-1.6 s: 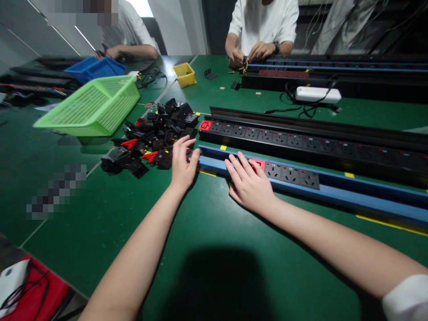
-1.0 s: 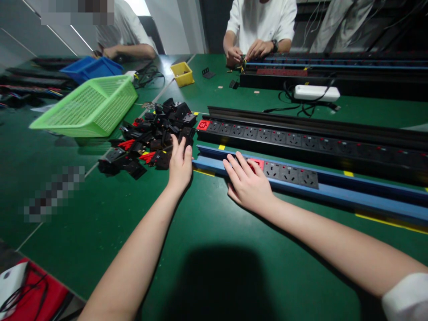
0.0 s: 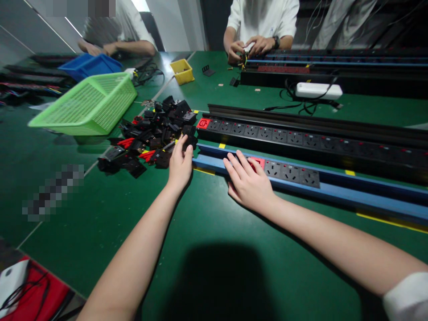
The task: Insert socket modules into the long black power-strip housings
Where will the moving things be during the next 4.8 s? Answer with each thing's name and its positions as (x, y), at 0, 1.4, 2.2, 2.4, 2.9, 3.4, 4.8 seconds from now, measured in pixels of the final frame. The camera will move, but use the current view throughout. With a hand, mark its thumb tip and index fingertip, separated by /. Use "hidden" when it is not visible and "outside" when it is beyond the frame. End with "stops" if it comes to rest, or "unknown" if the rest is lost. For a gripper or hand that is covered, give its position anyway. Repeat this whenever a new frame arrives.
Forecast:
black socket module: (190, 142) (188, 148) (186, 147) (186, 149) (190, 150) stops
left hand: (192, 147)/(187, 136) (193, 148)/(175, 130) (181, 143)/(180, 138) (180, 142)/(182, 138) (181, 142)/(187, 138) (181, 142)/(186, 138) (188, 145)/(190, 139)

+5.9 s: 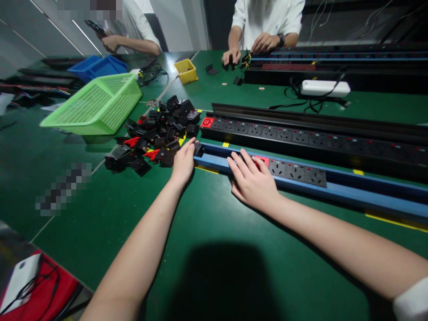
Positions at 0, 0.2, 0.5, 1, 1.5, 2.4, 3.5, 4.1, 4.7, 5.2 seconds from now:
black socket module: (198, 149) (198, 149) (200, 150) (204, 152) (204, 151) (227, 156) (230, 155) (238, 157) (240, 156) (249, 160)
red socket module: (262, 162) (262, 162) (262, 162) (262, 162) (262, 162) (262, 162) (262, 162) (270, 166) (271, 166) (282, 169)
black socket module: (278, 168) (278, 168) (278, 168) (278, 168) (278, 168) (278, 168) (278, 168) (288, 170) (289, 171) (300, 173)
black socket module: (296, 172) (296, 172) (296, 172) (296, 172) (296, 172) (296, 172) (296, 172) (307, 174) (308, 175) (320, 177)
black socket module: (316, 177) (316, 177) (316, 177) (316, 177) (316, 177) (316, 177) (316, 177) (328, 179) (329, 180) (343, 183)
black socket module: hidden (245, 158) (245, 158) (245, 158) (245, 158) (245, 158) (245, 158) (254, 161) (255, 162) (266, 165)
left hand: (193, 144)/(196, 138) (194, 145)/(196, 139) (195, 146)/(197, 138) (204, 150)/(204, 139) (205, 150)/(194, 154) (223, 173)/(219, 160) (225, 172)/(222, 147) (217, 162)/(217, 147) (216, 161)/(217, 149) (218, 160)/(218, 152)

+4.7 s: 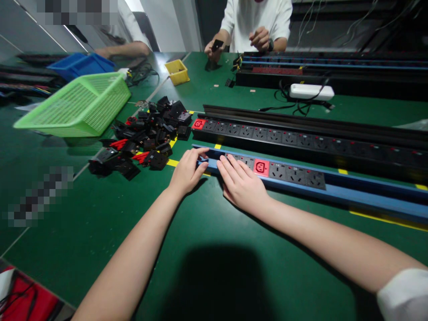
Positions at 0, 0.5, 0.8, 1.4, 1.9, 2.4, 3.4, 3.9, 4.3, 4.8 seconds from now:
black socket module: (231, 158) (240, 161) (240, 162) hidden hidden hidden hidden hidden hidden hidden
black socket module: hidden hidden hidden hidden hidden hidden (176, 156) (177, 157) (172, 138) (173, 152)
red socket module: (261, 168) (272, 170) stops
black socket module: (278, 172) (289, 173) stops
black socket module: (296, 176) (308, 177) stops
black socket module: (316, 180) (328, 182) stops
black socket module: (246, 163) (257, 166) stops
left hand: (207, 163)/(209, 150) (209, 162)/(210, 154) (204, 158)/(205, 152) (110, 150)/(103, 145) (145, 148)/(128, 142) (160, 151)/(152, 146) (175, 162)/(171, 146) (178, 164)/(169, 150) (172, 142)/(164, 137) (163, 144)/(175, 147)

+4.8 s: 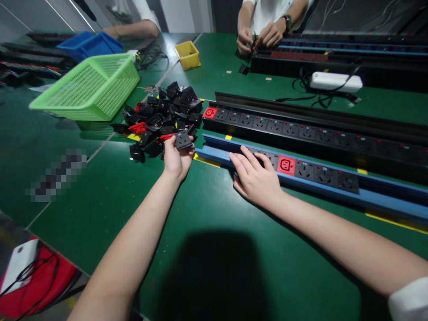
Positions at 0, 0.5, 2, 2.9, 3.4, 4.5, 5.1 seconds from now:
black socket module: (183, 141) (189, 142) (192, 140) (194, 139) stops
left hand: (173, 131)/(185, 135) (188, 137)/(189, 135) (195, 136)/(191, 130) stops

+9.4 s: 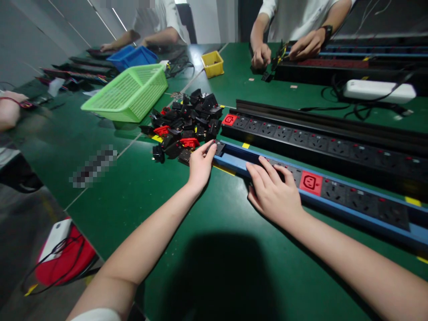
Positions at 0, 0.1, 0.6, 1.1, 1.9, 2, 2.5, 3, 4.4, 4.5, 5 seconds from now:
black socket module: (218, 148) (219, 148) (238, 157) (253, 161) (259, 160) (259, 161) (254, 161) (257, 161) hidden hidden hidden
left hand: (215, 144)/(215, 140) (216, 145)/(216, 141) (226, 151)/(225, 154) (231, 157)/(232, 152) (249, 179)/(252, 154) (250, 178)/(252, 154) (248, 177)/(247, 152) (243, 170)/(235, 145) (229, 159)/(230, 156) (229, 159)/(228, 155) (227, 159)/(222, 152)

